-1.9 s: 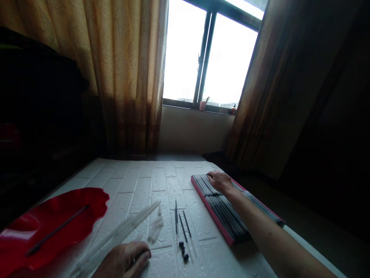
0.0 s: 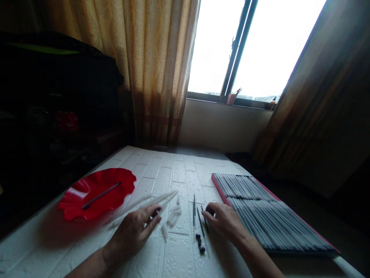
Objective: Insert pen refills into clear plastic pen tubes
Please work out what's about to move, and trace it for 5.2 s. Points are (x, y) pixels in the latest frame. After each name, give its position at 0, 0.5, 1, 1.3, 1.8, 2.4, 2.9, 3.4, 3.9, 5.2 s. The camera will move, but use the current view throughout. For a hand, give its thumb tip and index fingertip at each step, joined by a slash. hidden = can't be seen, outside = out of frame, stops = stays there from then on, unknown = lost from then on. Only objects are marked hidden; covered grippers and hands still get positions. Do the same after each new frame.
clear plastic pen tube: hidden (155, 213) (152, 212) (151, 211) (152, 212) (170, 219) (159, 204) (170, 214) stops
black pen refill: (206, 222) (203, 207) (183, 220) (172, 237) (171, 236) (189, 216) (160, 202) (171, 213) stops
small black end plug: (198, 236) (198, 236) (198, 236) (198, 236) (198, 236) (198, 236) (198, 236) (197, 238) (196, 211) (194, 209)
right hand: (204, 211)/(206, 215) (207, 208)/(205, 212) (189, 225)/(183, 219) (182, 247)/(172, 245) (181, 243)/(170, 242) (177, 202)/(186, 210) (183, 181)/(184, 190) (200, 236)/(197, 239) (196, 213)/(195, 209) (196, 212)/(192, 211)

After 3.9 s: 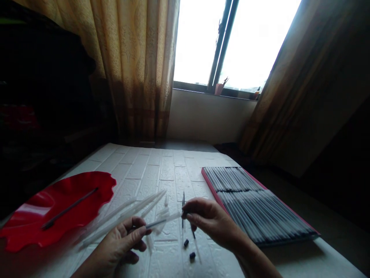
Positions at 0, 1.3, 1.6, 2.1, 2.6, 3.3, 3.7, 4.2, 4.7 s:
left hand: (151, 226)/(144, 227) (149, 227)/(150, 224) stops
right hand: (184, 218)/(183, 214) (184, 217)/(179, 216) (184, 216)/(179, 215) (185, 218)/(180, 219) (185, 210)/(185, 209) (181, 218)/(181, 213) (182, 218)/(180, 216) (182, 216)/(181, 221) (182, 212)/(183, 227)

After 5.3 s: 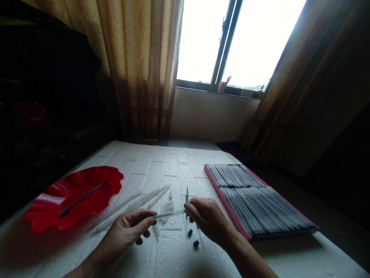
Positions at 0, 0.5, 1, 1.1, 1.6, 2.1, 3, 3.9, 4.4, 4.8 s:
clear plastic pen tube: (163, 215) (161, 213) (162, 213) (162, 213) (163, 215) (162, 214) (157, 209) (150, 214) (142, 216) (132, 218)
black pen refill: (162, 215) (161, 213) (162, 213) (162, 213) (162, 215) (161, 214) (155, 209) (149, 212) (141, 215) (132, 216)
small black end plug: (186, 211) (185, 208) (186, 208) (185, 206) (186, 210) (185, 209) hidden hidden (149, 242) (117, 251)
left hand: (156, 218)/(157, 216) (155, 215)/(156, 214) (156, 216)/(156, 215) (156, 215)/(156, 214) (157, 217)/(157, 216) (156, 217)/(157, 216) (149, 208)/(151, 205) (146, 205)/(146, 203) (143, 199)/(143, 199) (143, 200)/(145, 202)
right hand: (185, 204)/(191, 221) (186, 211)/(185, 211) (186, 206)/(185, 212) (186, 209)/(185, 207) (185, 205)/(189, 219) (185, 208)/(186, 217) (177, 211)/(183, 226) (162, 233)/(172, 250) (178, 208)/(182, 225) (185, 204)/(190, 214)

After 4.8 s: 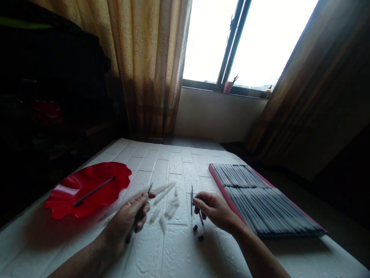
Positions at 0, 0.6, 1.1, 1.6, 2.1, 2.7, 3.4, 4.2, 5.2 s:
clear plastic pen tube: (140, 210) (141, 209) (150, 215) (154, 223) (156, 222) (159, 223) (163, 226) (164, 230) (176, 204)
black pen refill: (141, 208) (142, 207) (151, 214) (155, 222) (157, 221) (160, 223) (163, 226) (164, 230) (176, 204)
clear pen cap: (175, 204) (175, 204) (182, 201) (182, 205) (178, 212) (176, 217) (172, 224) (170, 229) (194, 196)
left hand: (151, 194)/(153, 197) (154, 196)/(154, 200) (160, 207)/(161, 213) (165, 223)/(168, 220) (163, 223)/(168, 222) (161, 227)/(169, 225) (158, 229)/(156, 238) (158, 233)/(154, 243) (158, 216)/(160, 217)
right hand: (191, 200)/(195, 210) (180, 206)/(173, 206) (188, 206)/(180, 203) (186, 210)/(180, 209) (183, 214)/(174, 214) (178, 220)/(170, 217) (176, 227)/(178, 236) (177, 233)/(183, 239) (190, 197)/(189, 198)

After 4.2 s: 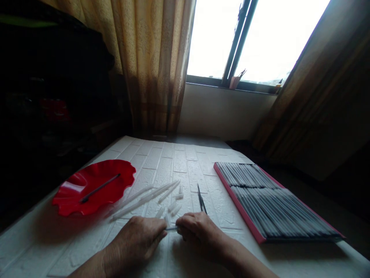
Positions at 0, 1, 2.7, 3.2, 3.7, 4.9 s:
clear plastic pen tube: (169, 229) (181, 202) hidden hidden hidden hidden
black pen refill: (169, 229) (181, 202) hidden hidden hidden hidden
clear pen cap: (175, 228) (199, 195) hidden hidden hidden hidden
left hand: (163, 231)/(159, 241) (163, 215)/(165, 215) unknown
right hand: (183, 232)/(189, 239) (196, 197)/(195, 197) (245, 171)/(246, 169) (242, 168)/(243, 167) (209, 185)/(204, 185) (205, 199)/(203, 201)

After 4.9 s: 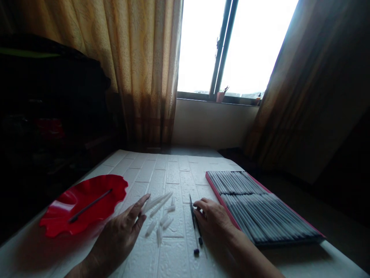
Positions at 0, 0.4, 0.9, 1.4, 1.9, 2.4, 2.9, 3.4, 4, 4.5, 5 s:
clear plastic pen tube: (146, 210) (147, 231) (147, 218) (146, 210) (148, 211) (155, 222) (156, 220) (154, 216) (159, 223) (163, 227) (164, 228)
black pen refill: (199, 227) (199, 229) (201, 215) (177, 220) (172, 222) (171, 215) (153, 213) (143, 220) (156, 223) (161, 221) (161, 221)
small black end plug: (201, 241) (201, 241) (201, 241) (201, 241) (201, 241) (201, 241) (201, 241) (201, 241) (188, 215) (186, 212) (182, 216)
left hand: (142, 216)/(148, 197) (146, 217)/(148, 196) (147, 210)/(139, 196) (145, 202)/(137, 199) (146, 205)/(141, 204) (152, 228)/(153, 223) (155, 228)/(160, 227) (153, 223)/(157, 219) (157, 230)/(160, 224) (157, 235)/(160, 229) (157, 236)/(162, 231)
right hand: (197, 209)/(195, 212) (200, 216)/(200, 218) (208, 218)/(206, 219) (190, 223)/(188, 231) (185, 224)/(183, 229) (185, 212)/(178, 208) (153, 175)/(164, 181) (209, 224)/(201, 226) (192, 219)/(190, 216) (188, 216)/(185, 210) (182, 219)/(183, 216)

